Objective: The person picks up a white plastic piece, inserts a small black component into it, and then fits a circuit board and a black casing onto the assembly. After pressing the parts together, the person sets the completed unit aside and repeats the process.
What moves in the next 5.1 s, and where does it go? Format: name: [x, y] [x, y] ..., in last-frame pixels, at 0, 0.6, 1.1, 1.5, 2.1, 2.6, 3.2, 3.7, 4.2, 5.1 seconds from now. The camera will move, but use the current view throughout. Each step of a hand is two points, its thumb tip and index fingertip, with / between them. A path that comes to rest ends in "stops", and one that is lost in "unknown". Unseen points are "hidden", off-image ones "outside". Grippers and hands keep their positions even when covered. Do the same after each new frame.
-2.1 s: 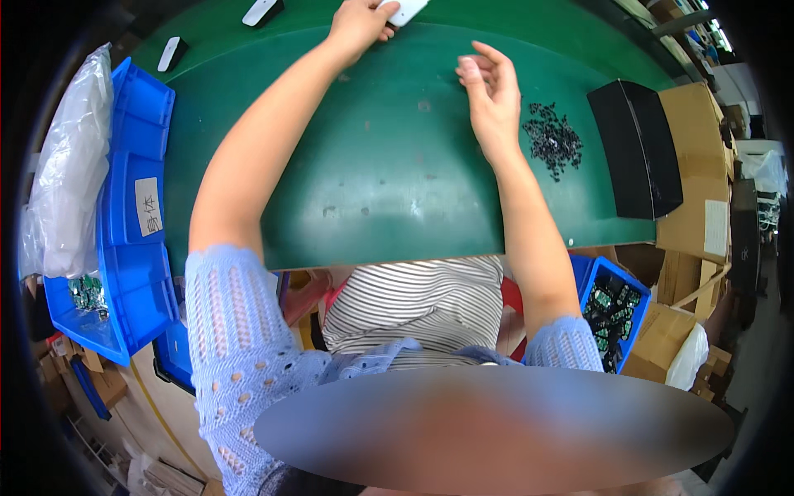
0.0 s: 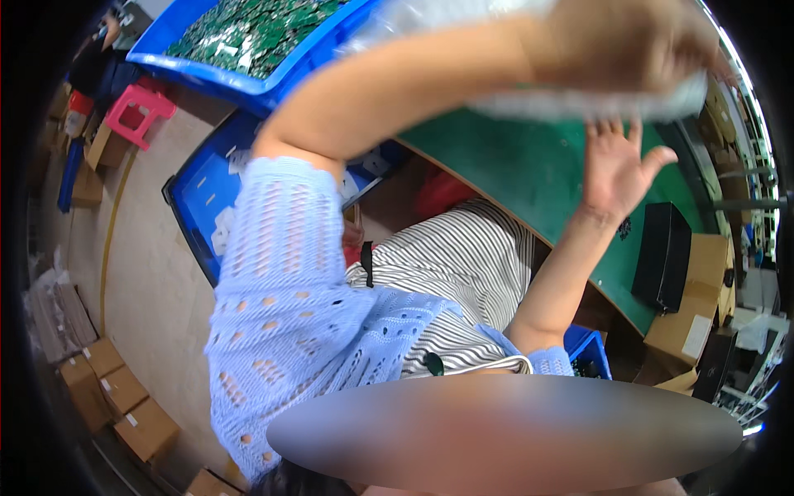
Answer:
clear bag of white plastic covers: [533, 62] [470, 69] [487, 86] [486, 82] [491, 83] [485, 76] [481, 92] [452, 68] [459, 73] [474, 76]
handful of white plastic covers: hidden hidden hidden hidden hidden hidden hidden hidden [509, 120] [556, 166]
left hand: [691, 132]/[693, 111] [577, 125]/[564, 115] [531, 179]/[538, 169] [564, 137]/[577, 126] [568, 122]/[563, 117] [551, 146]/[547, 140] [534, 192]/[534, 177] [501, 140]/[490, 141] [516, 178]/[534, 168] [557, 169]/[582, 156]
right hand: [675, 157]/[637, 105] [590, 101]/[587, 93] [551, 142]/[554, 150] [571, 142]/[569, 144] [563, 137]/[569, 131] [576, 114]/[586, 119] [561, 115]/[567, 119] [554, 46]/[553, 52] [553, 86]/[567, 81] [564, 165]/[579, 157]

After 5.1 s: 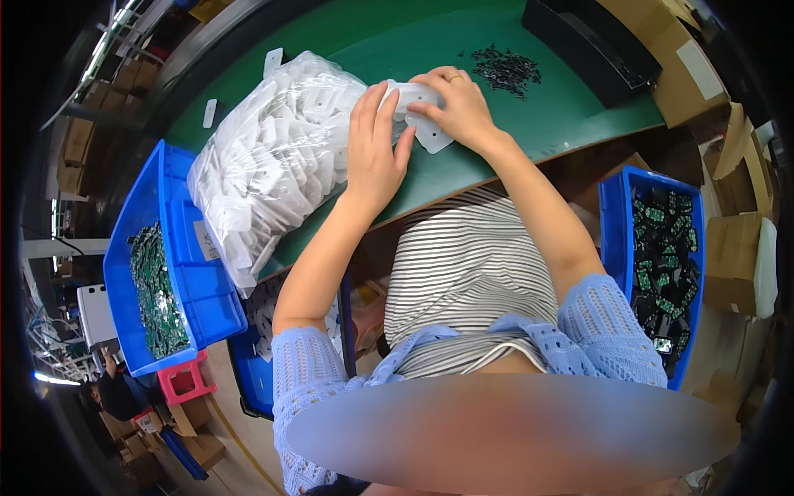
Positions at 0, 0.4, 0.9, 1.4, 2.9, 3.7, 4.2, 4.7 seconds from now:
handful of white plastic covers: [416, 112] [439, 120] [419, 106] stops
white plastic cover: hidden [452, 101] [456, 96] [463, 117] [507, 107] [533, 167] [461, 119] [482, 110]
small black component: hidden hidden hidden [521, 99] [506, 111] [534, 165] [468, 113] [490, 104]
left hand: [406, 125]/[399, 93] [435, 107]/[436, 85] [458, 100]/[449, 80] [448, 111]/[441, 94] [501, 121]/[495, 120] [509, 171]/[513, 165] [462, 93]/[462, 94] [493, 131]/[479, 92]
right hand: [415, 105]/[418, 81] [451, 101]/[452, 81] [520, 103]/[528, 95] [526, 103]/[526, 97] [510, 124]/[520, 116] [528, 178]/[538, 175] [634, 224]/[636, 238] [643, 225]/[642, 223]

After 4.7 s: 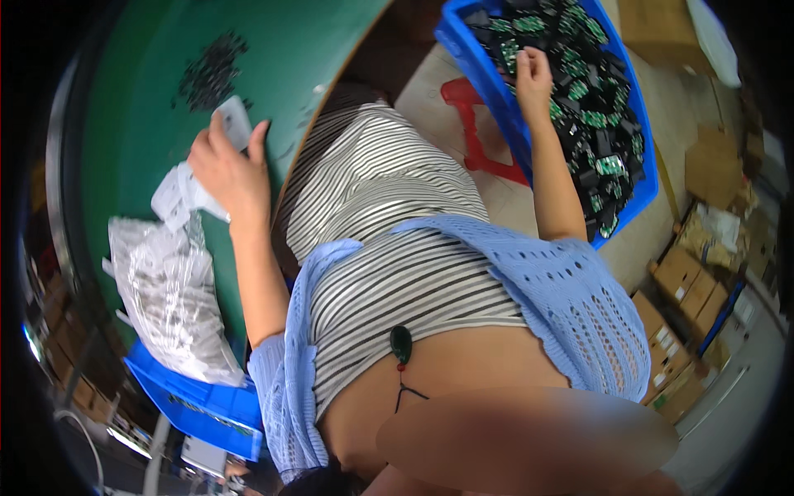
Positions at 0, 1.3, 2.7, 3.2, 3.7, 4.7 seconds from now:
white plastic cover: [234, 123] [239, 162] [221, 156] stops
small black component: [232, 117] [274, 139] [265, 123] stops
black casing with circuit board: [526, 52] [267, 61] [267, 93] [252, 133] [274, 152] [268, 154]
left hand: [264, 120]/[219, 109] [290, 154]/[260, 130] [266, 138]/[235, 122] [256, 134]/[243, 122] [283, 168]/[258, 131] [267, 155]/[248, 138]
right hand: [517, 51]/[516, 46] [286, 52]/[243, 63] [294, 89]/[264, 72] [280, 119]/[264, 94] [288, 149]/[267, 146] [283, 162]/[256, 125]

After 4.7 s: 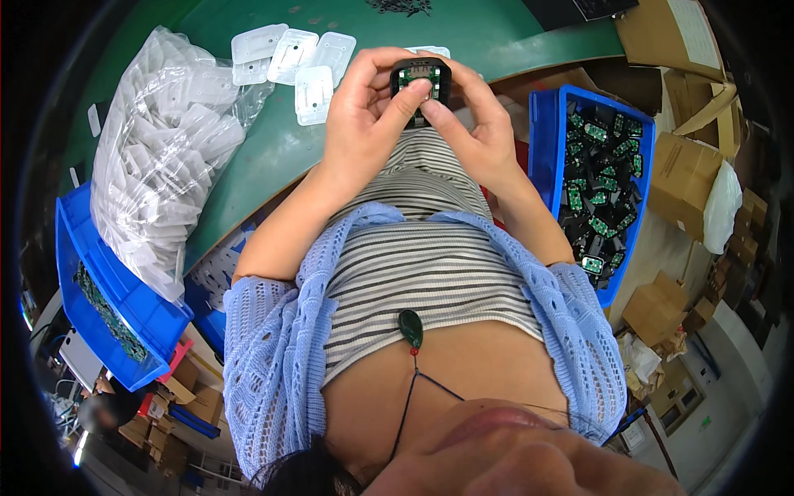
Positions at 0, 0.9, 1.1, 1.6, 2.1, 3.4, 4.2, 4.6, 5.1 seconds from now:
white plastic cover: [428, 51] [428, 51] [428, 51] [410, 73] [418, 38] hidden hidden hidden hidden
black casing with circuit board: [421, 87] [452, 45] [418, 58] [412, 59] [410, 22] hidden hidden hidden hidden
white plastic cover: [314, 95] [314, 95] [314, 95] [314, 95] [314, 95] [314, 95] [325, 88] [385, 40] [399, 45]
small black component: hidden hidden hidden hidden hidden hidden [433, 17] [402, 64] [410, 70]
left hand: [426, 87]/[416, 60] [380, 45]/[377, 21] [383, 65]/[399, 34] [375, 86]/[409, 61] [413, 54]/[400, 31] outside [337, 97]/[327, 74] [396, 69]/[398, 55] [400, 75]/[401, 60]
right hand: [427, 104]/[430, 57] [474, 59]/[474, 31] [447, 68]/[433, 43] [447, 77]/[427, 51] [438, 37]/[432, 8] [441, 18]/[444, 10] [442, 19]/[435, 13] [417, 58]/[418, 39] [420, 70]/[420, 63]

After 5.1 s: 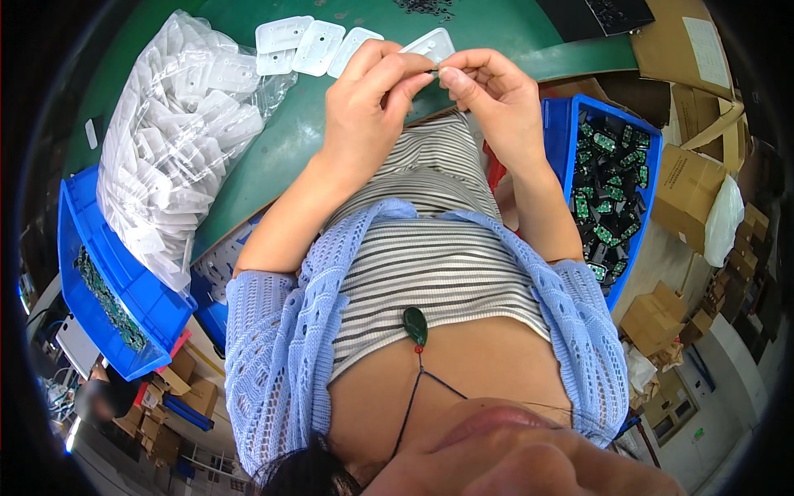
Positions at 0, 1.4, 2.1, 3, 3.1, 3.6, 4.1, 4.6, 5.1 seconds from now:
white plastic cover: [429, 48] [445, 89] [404, 52] [426, 61] [437, 62] [438, 67] [437, 83] [440, 63] [443, 42]
small black component: [434, 73] [434, 94] [391, 45] [425, 59] [439, 61] [445, 67] hidden hidden hidden
black casing with circuit board: hidden hidden [593, 159] [564, 96] [558, 71] [501, 45] [440, 68] [440, 68] [430, 24]
left hand: [424, 77]/[427, 63] [428, 98]/[428, 90] [396, 22]/[394, 13] [410, 74]/[416, 39] [419, 76]/[427, 40] [421, 79]/[435, 44] [394, 72]/[432, 43] [397, 82]/[428, 50] [433, 50]/[423, 37]
right hand: [445, 73]/[444, 66] [444, 97]/[456, 90] [586, 147]/[592, 156] [567, 108]/[577, 89] [535, 84]/[548, 58] [511, 65]/[517, 35] [461, 81]/[447, 57] [456, 87]/[439, 60] [461, 49]/[460, 12]

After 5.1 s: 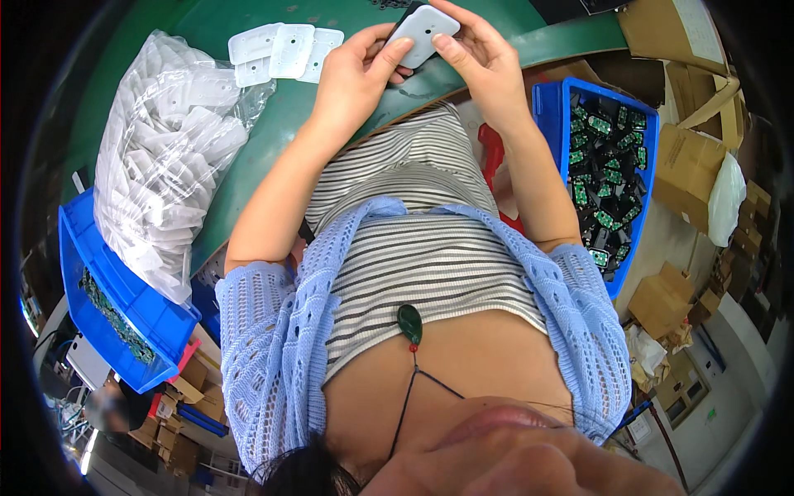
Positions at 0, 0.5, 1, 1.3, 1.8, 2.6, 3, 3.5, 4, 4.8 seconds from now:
white plastic cover: [422, 35] outside hidden hidden hidden hidden hidden hidden hidden hidden
white plastic cover: [292, 51] [292, 51] [292, 51] [292, 51] [287, 56] [395, 40] [404, 53] [412, 68] [409, 57] [421, 84]
small black component: hidden hidden hidden hidden hidden [416, 46] [409, 59] [412, 62] [402, 70] [413, 92]
left hand: [412, 43]/[403, 31] outside outside outside [317, 39]/[318, 9] [395, 59]/[394, 46] [404, 69]/[402, 60] [405, 74]/[402, 54] [403, 78]/[402, 71] [409, 94]/[407, 90]
right hand: [440, 40]/[437, 2] [445, 8]/outside [507, 42]/[501, 27] [514, 43]/[506, 29] [447, 21]/[447, 6] [426, 39]/[420, 33] [422, 52]/[423, 45] [426, 70]/[428, 57] [418, 75]/[425, 69] [422, 91]/[433, 76]

